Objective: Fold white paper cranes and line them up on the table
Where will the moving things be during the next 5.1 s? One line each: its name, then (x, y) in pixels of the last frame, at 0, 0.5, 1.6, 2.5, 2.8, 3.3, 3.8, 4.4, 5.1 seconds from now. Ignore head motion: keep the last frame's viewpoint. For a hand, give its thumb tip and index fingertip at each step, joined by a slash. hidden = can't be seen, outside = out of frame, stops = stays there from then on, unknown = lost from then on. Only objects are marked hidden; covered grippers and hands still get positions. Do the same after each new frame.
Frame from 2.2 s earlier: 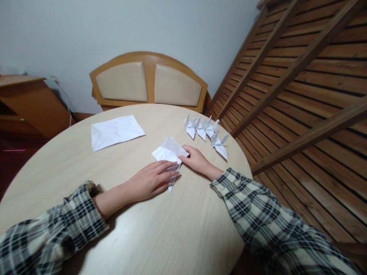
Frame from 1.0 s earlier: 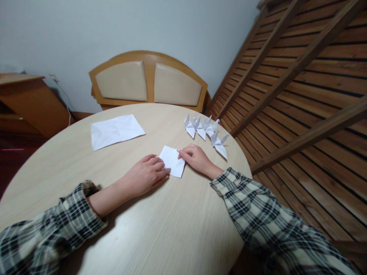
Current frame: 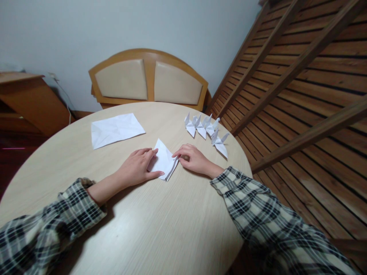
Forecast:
left hand: (163, 173)/(159, 153) (163, 173)/(162, 156) (165, 179)/(165, 156) unknown
right hand: (180, 158)/(173, 158) (180, 159)/(173, 159) (174, 155)/(173, 157) (172, 157)/(174, 156) (171, 156)/(173, 156) stops

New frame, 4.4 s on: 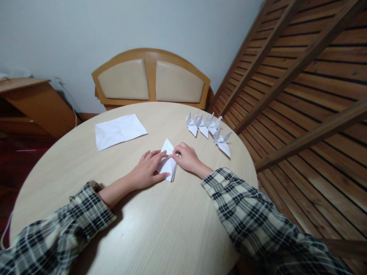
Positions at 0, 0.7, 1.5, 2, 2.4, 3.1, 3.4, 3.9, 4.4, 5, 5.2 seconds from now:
left hand: (169, 174)/(168, 157) (169, 165)/(170, 163) (174, 178)/(170, 161) (173, 181)/(169, 161) unknown
right hand: (171, 155)/(173, 156) (172, 154)/(173, 154) (172, 155)/(173, 154) (173, 159)/(177, 155) (178, 153)/(178, 152) (169, 178)/(167, 149) (170, 172)/(168, 152) (170, 172)/(170, 159) stops

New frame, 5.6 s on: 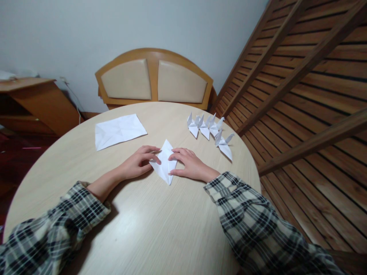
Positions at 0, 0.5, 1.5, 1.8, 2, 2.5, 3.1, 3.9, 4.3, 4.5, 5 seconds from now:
left hand: (153, 164)/(160, 165) (157, 162)/(159, 162) (163, 162)/(159, 161) (163, 162)/(159, 161) (164, 163)/(160, 161) (166, 165)/(161, 156) (166, 165)/(161, 161) (166, 172)/(164, 168) (167, 175)/(165, 166) (167, 177)/(165, 166) (171, 187)/(166, 165)
right hand: (169, 175)/(168, 161) (169, 174)/(169, 160) (168, 182)/(168, 160) (168, 185)/(168, 160) (168, 187)/(167, 160) (168, 186)/(168, 154) (168, 186)/(170, 157) (169, 186)/(171, 161) (171, 167)/(171, 161) (171, 170)/(171, 162) (171, 170)/(171, 162)

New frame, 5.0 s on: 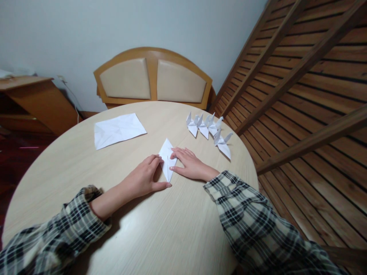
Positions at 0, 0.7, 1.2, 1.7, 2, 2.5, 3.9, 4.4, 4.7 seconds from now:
left hand: (170, 186)/(165, 164) (171, 184)/(165, 163) (171, 184)/(169, 164) (171, 185)/(168, 160) (171, 184)/(169, 157) (169, 185)/(166, 165) (153, 167)/(159, 165) (152, 164)/(159, 163) (153, 164)/(160, 162)
right hand: (171, 169)/(171, 161) (170, 169)/(168, 155) (170, 170)/(167, 154) (169, 159)/(170, 155) (173, 156)/(176, 163) (176, 161)/(174, 161) (176, 161)/(175, 161) (177, 159)/(175, 160) (177, 157)/(174, 161)

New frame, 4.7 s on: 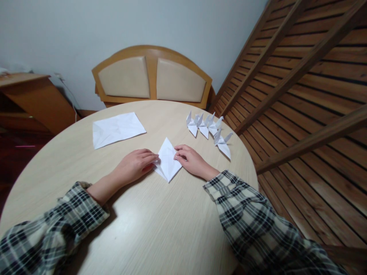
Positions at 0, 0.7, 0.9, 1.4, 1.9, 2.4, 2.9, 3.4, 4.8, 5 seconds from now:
partly folded white paper: (167, 160) (166, 160) (166, 160) (167, 160) (168, 160) (167, 160) (166, 159) (166, 158) (159, 164) (158, 164)
left hand: (153, 163)/(160, 161) (152, 159)/(156, 158) (152, 158)/(155, 157) (152, 157)/(152, 157) (155, 157)/(154, 157) (154, 159)/(156, 157) (155, 155)/(153, 158) (153, 148)/(158, 151) (156, 146)/(151, 156) (155, 144)/(150, 157)
right hand: (177, 156)/(174, 160) (173, 154)/(170, 159) (174, 150)/(171, 159) (177, 158)/(169, 156) (176, 154)/(178, 161) (175, 154)/(177, 161) (175, 152)/(179, 159) (177, 151)/(182, 158) (170, 159)/(165, 159) (169, 160)/(165, 159)

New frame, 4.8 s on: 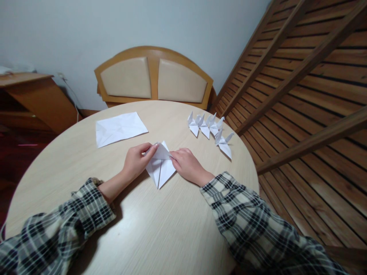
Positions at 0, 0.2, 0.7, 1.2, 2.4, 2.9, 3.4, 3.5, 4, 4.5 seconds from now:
partly folded white paper: (161, 163) (160, 163) (168, 159) (170, 158) (169, 164) (168, 164) (168, 164) (169, 165) stops
left hand: (158, 146)/(153, 156) (157, 145)/(152, 157) (149, 141)/(159, 149) (157, 150)/(164, 151) (164, 158)/(160, 162) (164, 158)/(156, 163) (164, 158)/(158, 163) (164, 159)/(160, 163) (165, 163)/(165, 162) (166, 162)/(163, 165)
right hand: (171, 159)/(167, 159) (171, 160)/(166, 159) (176, 152)/(180, 160) (178, 151)/(182, 157) (172, 155)/(177, 161) (174, 154)/(180, 161) (170, 157)/(172, 158) (167, 160)/(171, 156) (166, 154)/(168, 151) (171, 148)/(171, 149)

